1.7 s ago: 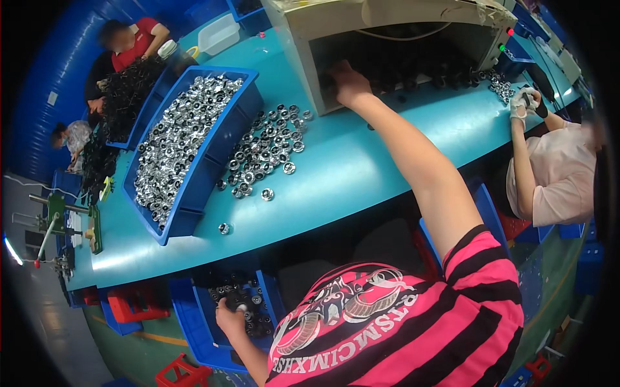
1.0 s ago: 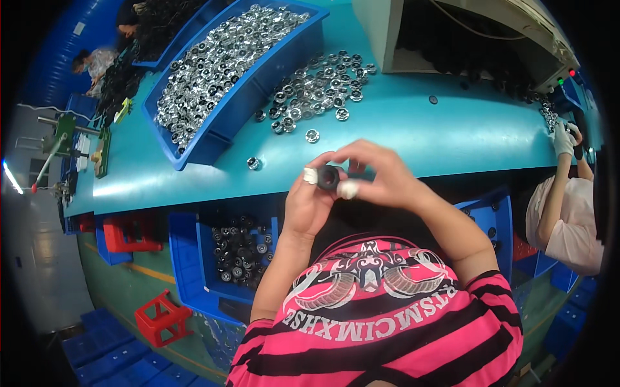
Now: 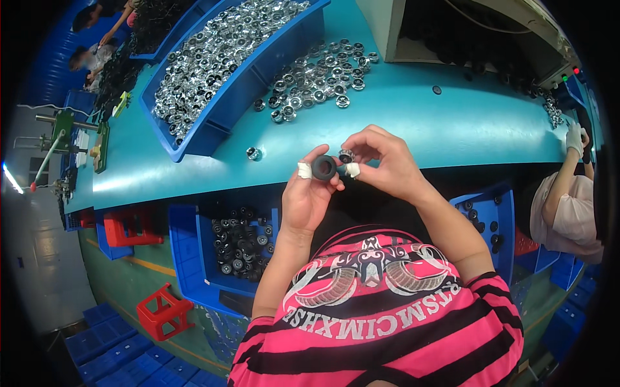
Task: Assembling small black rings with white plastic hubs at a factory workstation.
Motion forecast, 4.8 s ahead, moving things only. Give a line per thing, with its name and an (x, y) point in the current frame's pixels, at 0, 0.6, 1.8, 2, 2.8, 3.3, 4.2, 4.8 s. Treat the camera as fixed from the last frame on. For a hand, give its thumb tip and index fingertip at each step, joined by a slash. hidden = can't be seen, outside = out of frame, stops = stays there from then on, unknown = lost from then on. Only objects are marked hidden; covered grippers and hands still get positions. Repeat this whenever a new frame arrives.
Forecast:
black rubber ring: (324, 167) (335, 170) (333, 169) (333, 169) (333, 171) (331, 171) (337, 168) (328, 175)
shiny silver wheel hub: (346, 156) (349, 167) (350, 168) (343, 172) hidden hidden hidden hidden
left hand: (298, 160)/(324, 146) (346, 180)/(328, 151) (333, 181)/(334, 154) (337, 182)/(335, 154) (342, 174)/(340, 154) (336, 171)/(333, 158) (335, 166)/(336, 147) (325, 188)/(323, 170)
right hand: (348, 169)/(346, 148) (354, 177)/(349, 160) (352, 181)/(352, 162) (353, 183)/(349, 165) (354, 180)/(344, 161) (343, 196)/(338, 168) (351, 176)/(346, 164) (352, 165)/(349, 156)

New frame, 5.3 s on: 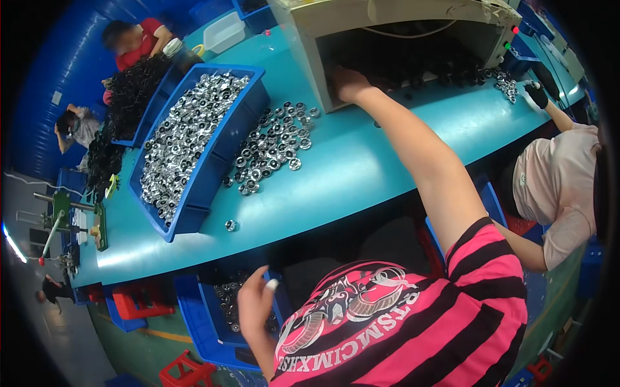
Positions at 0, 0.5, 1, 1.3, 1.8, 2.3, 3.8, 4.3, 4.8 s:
black rubber ring: hidden (310, 215) (297, 229) (296, 228) (299, 224) (304, 226) (304, 223) (306, 227) (313, 219)
shiny silver wheel hub: hidden hidden hidden (318, 130) (317, 207) (318, 224) hidden hidden (313, 220)
left hand: (272, 285)/(268, 271) (287, 211)/(309, 192) (270, 224)/(295, 209) (269, 223)/(294, 208) (274, 222)/(296, 204) (288, 227)/(299, 208) (311, 225)/(309, 209) (304, 226)/(307, 214) (316, 226)/(310, 204)
right hand: (340, 83)/(331, 73) (320, 226)/(303, 186) (315, 132)/(301, 118) (322, 134)/(308, 124) (319, 218)/(310, 201) (320, 233)/(313, 218) (325, 231)/(309, 214) (319, 239)/(311, 224) (327, 228)/(315, 214)

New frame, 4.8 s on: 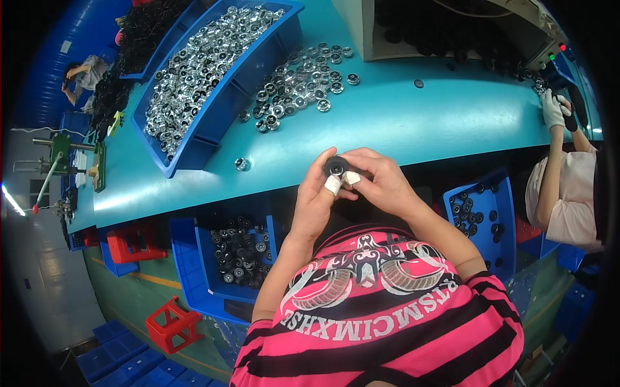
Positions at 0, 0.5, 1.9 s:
black rubber ring: (336, 167) (303, 198) hidden
left hand: (338, 176)/(334, 151) (299, 208)/(300, 187) (258, 192)/(283, 167)
right hand: (350, 180)/(339, 162) (368, 130)/(363, 113) (264, 150)/(249, 142)

